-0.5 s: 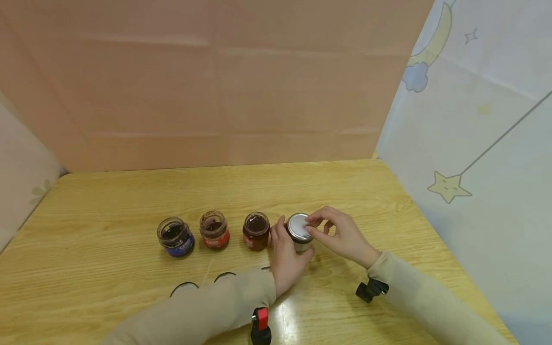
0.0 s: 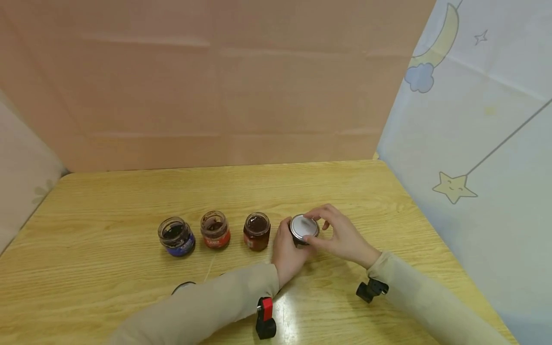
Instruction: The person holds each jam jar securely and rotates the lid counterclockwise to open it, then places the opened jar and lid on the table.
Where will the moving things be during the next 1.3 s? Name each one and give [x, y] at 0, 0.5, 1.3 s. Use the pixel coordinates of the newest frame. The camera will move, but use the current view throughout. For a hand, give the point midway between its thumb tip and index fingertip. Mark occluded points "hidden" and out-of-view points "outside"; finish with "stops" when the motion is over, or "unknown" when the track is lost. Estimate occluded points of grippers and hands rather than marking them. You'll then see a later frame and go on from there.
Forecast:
left hand: [308, 231] [309, 234] [321, 235]

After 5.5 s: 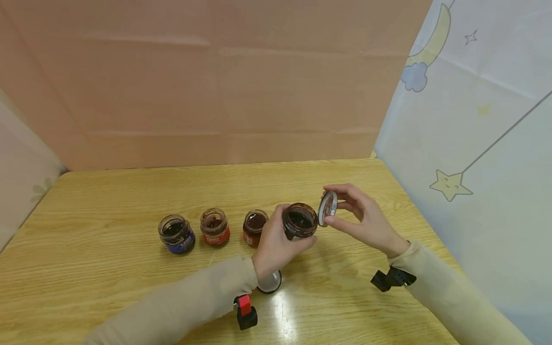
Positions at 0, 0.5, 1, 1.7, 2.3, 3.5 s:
silver metal jar lid: [328, 208] [333, 210] [341, 217] [344, 225] [333, 247] [315, 265]
right hand: [331, 205] [340, 208] [348, 216] [352, 227] [341, 247] [321, 268]

